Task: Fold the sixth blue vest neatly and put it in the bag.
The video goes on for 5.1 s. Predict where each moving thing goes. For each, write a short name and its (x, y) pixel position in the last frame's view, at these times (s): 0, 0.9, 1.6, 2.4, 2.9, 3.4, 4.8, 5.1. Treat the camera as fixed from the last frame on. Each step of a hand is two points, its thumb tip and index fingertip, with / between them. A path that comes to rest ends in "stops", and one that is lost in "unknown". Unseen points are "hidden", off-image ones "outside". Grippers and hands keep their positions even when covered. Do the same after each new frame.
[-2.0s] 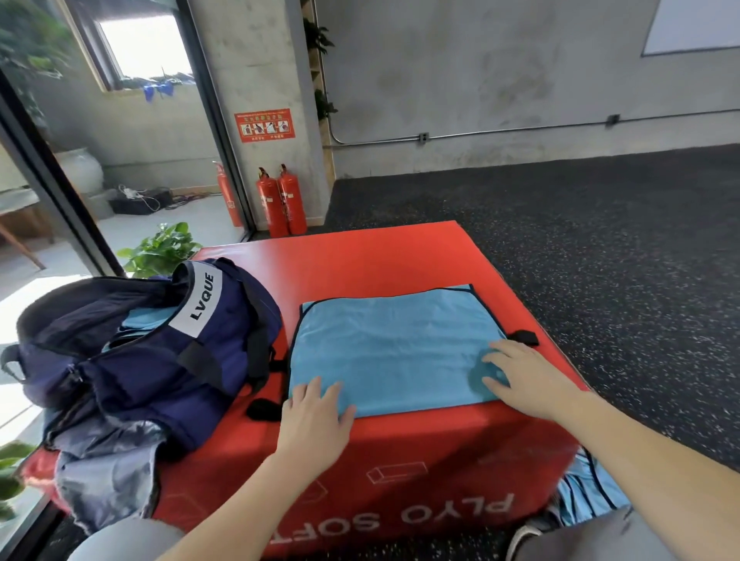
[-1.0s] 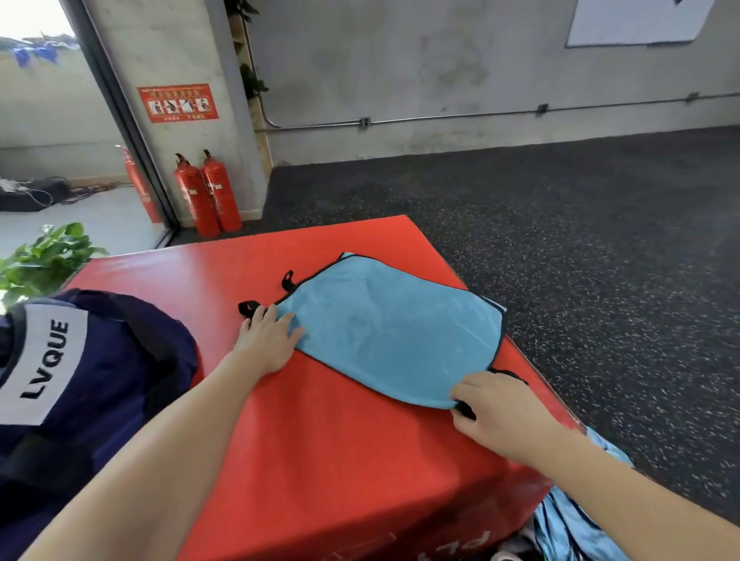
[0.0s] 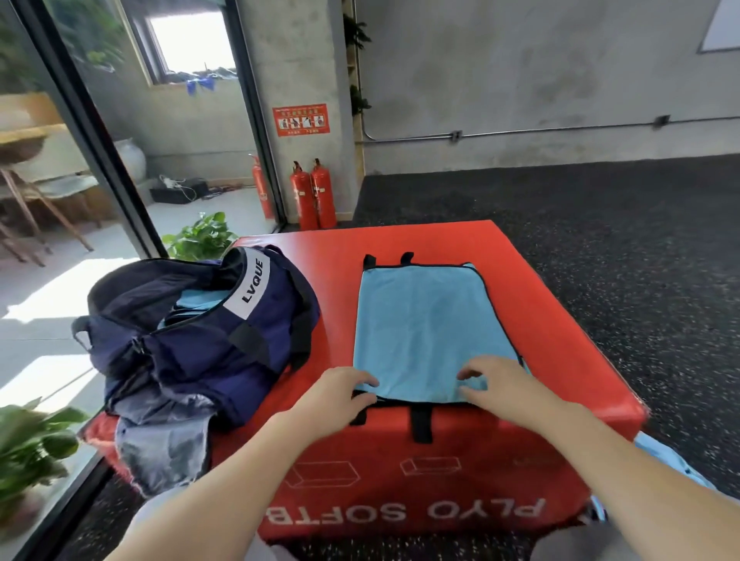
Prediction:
light blue vest with black trim: (428, 332) (436, 346) (456, 353) (439, 344) (439, 345) (441, 344) (431, 344) (431, 346)
left hand: (372, 393)/(375, 380) (366, 424)/(365, 414) (366, 363)/(366, 355) (369, 302)/(369, 306) (364, 302)/(363, 312) (366, 306)/(364, 309) (372, 298)/(376, 295) (370, 304)/(379, 299)
right hand: (461, 389)/(458, 380) (522, 415)/(522, 414) (533, 338)/(529, 342) (478, 298)/(481, 303) (477, 298)/(485, 304) (477, 303)/(480, 304) (418, 329)/(416, 325) (419, 328)/(417, 325)

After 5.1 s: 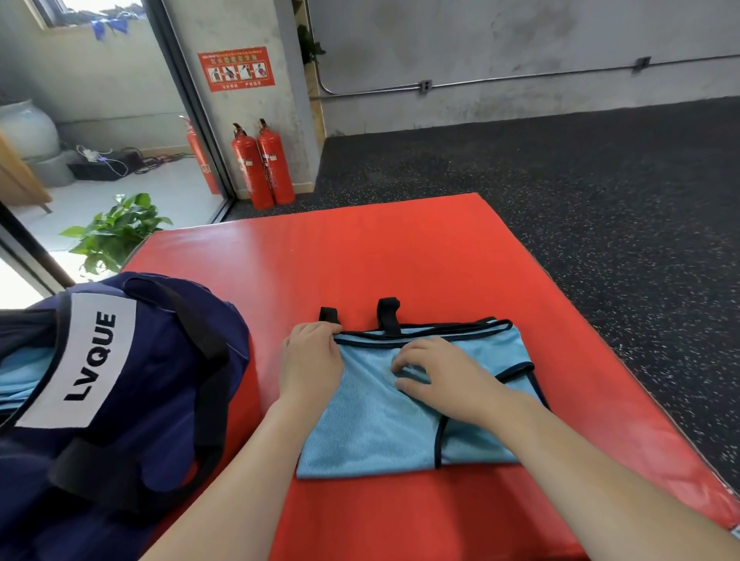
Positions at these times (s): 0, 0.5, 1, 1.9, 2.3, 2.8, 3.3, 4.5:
light blue vest with black trim: (414, 399) (412, 397) (408, 400) (403, 442) (393, 453) (403, 491) (418, 492) (416, 457)
left hand: (324, 339)/(337, 327) (339, 344)/(337, 326) (383, 342)/(364, 329) (401, 455)/(406, 411) outside/(364, 509) outside (321, 471)/(329, 477) (342, 448)/(353, 429)
right hand: (395, 379)/(392, 369) (446, 342)/(444, 321) (456, 348)/(465, 355) (498, 508)/(498, 492) outside/(457, 518) outside (483, 434)/(487, 450) (433, 400)/(439, 374)

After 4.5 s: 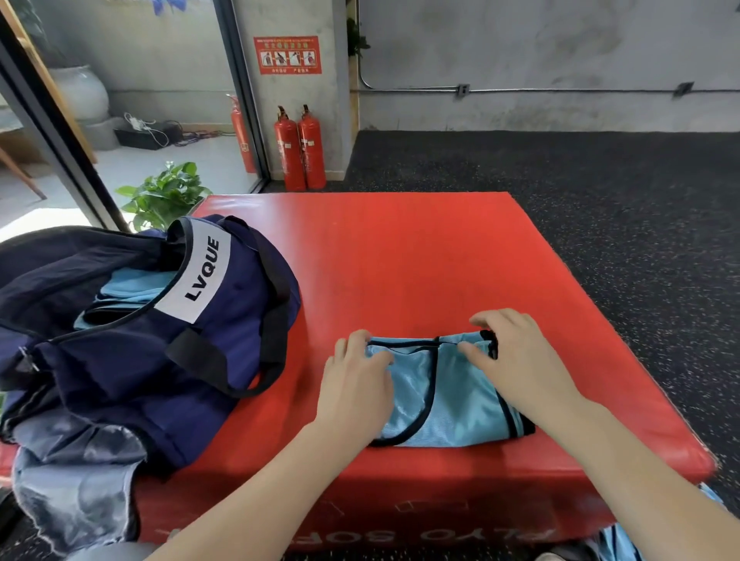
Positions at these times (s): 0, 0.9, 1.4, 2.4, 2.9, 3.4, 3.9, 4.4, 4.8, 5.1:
light blue vest with black trim: (442, 391) (452, 371) (453, 362) (468, 407) (459, 395) (460, 397) (427, 383) (425, 385) (424, 392) (415, 396)
left hand: (379, 379)/(389, 365) (411, 405)/(419, 390) (427, 421)/(424, 407) (431, 384)/(429, 384) (415, 360)/(414, 340) (424, 378)/(440, 369) (411, 382)/(395, 406) (432, 396)/(423, 386) (409, 376)/(418, 359) (397, 381)/(405, 372)
right hand: (462, 344)/(469, 326) (437, 387)/(442, 382) (422, 429)/(426, 428) (501, 406)/(504, 409) (482, 366)/(488, 374) (473, 364)/(482, 368) (462, 369)/(485, 355) (445, 387)/(447, 386) (450, 394)/(433, 379) (438, 385)/(424, 373)

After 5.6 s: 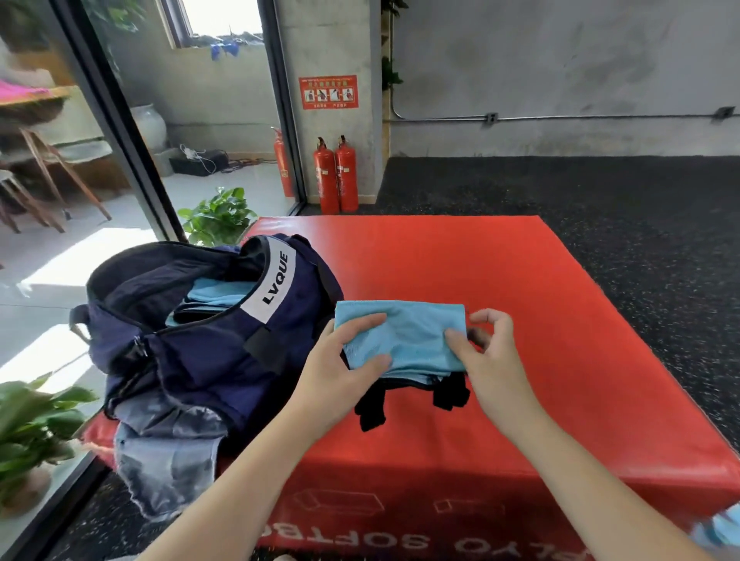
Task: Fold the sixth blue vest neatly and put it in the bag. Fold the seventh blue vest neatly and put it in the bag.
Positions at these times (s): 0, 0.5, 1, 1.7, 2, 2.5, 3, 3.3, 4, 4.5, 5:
light blue vest with black trim: (401, 344) (298, 314) (157, 267) (205, 287) (216, 286) stops
left hand: (388, 358)/(387, 316) (285, 337)/(271, 283) (131, 278)/(97, 267) (183, 285)/(162, 267) (189, 289)/(167, 272) (186, 283)/(162, 272) (311, 306)/(305, 286) (517, 385)/(530, 362) outside outside outside/(723, 549)
right hand: (449, 332)/(465, 321) (330, 323)/(332, 296) (184, 265)/(183, 240) (218, 298)/(217, 280) (230, 292)/(242, 279) (222, 300)/(237, 276) (366, 329)/(362, 313) (565, 385)/(558, 372) outside outside outside

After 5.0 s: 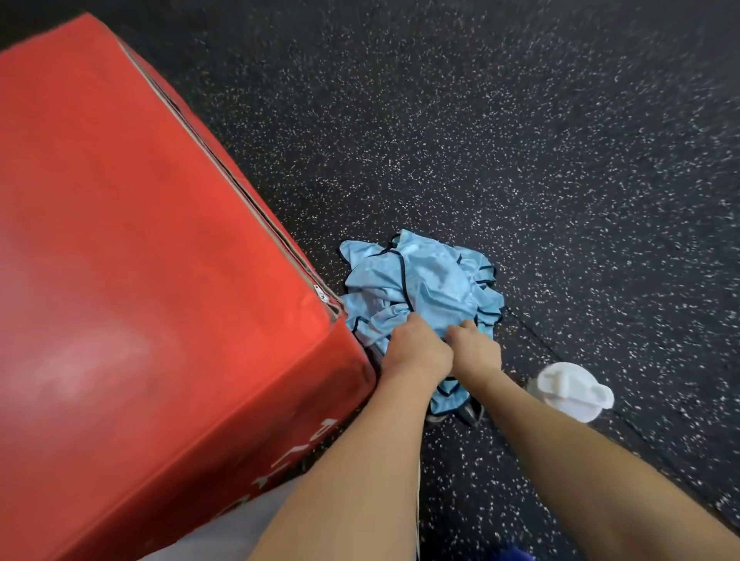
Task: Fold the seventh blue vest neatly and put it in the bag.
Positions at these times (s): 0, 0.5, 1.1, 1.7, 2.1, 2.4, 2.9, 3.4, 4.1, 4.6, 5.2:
light blue vest with black trim: (428, 295) (430, 308) (433, 259) hidden hidden hidden outside outside outside outside outside
left hand: (433, 342)/(418, 329) (439, 348)/(433, 318) unknown
right hand: (455, 344)/(454, 343) (464, 297)/(461, 288) unknown

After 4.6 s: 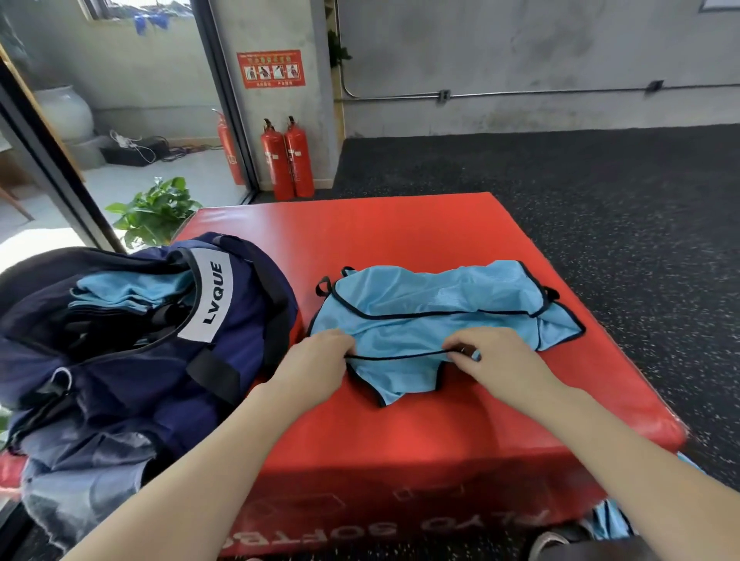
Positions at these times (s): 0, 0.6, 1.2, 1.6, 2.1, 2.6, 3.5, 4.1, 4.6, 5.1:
light blue vest with black trim: (437, 320) (439, 326) (440, 340) (438, 335) (435, 336) (437, 334) (438, 334) (438, 337) stops
left hand: (336, 359)/(351, 360) (304, 355)/(329, 347) (329, 375)/(345, 373) (377, 330)/(388, 326) (401, 316)/(402, 317) (406, 317)/(410, 319) (371, 304)/(383, 301) (312, 355)/(329, 349) (320, 401)/(339, 396) (368, 414)/(343, 393)
right hand: (448, 355)/(441, 350) (580, 349)/(563, 342) (527, 359)/(513, 364) (470, 327)/(457, 320) (435, 323)/(435, 317) (425, 328)/(424, 320) (454, 320)/(446, 316) (543, 365)/(530, 362) (554, 416)/(537, 392) (550, 404)/(548, 407)

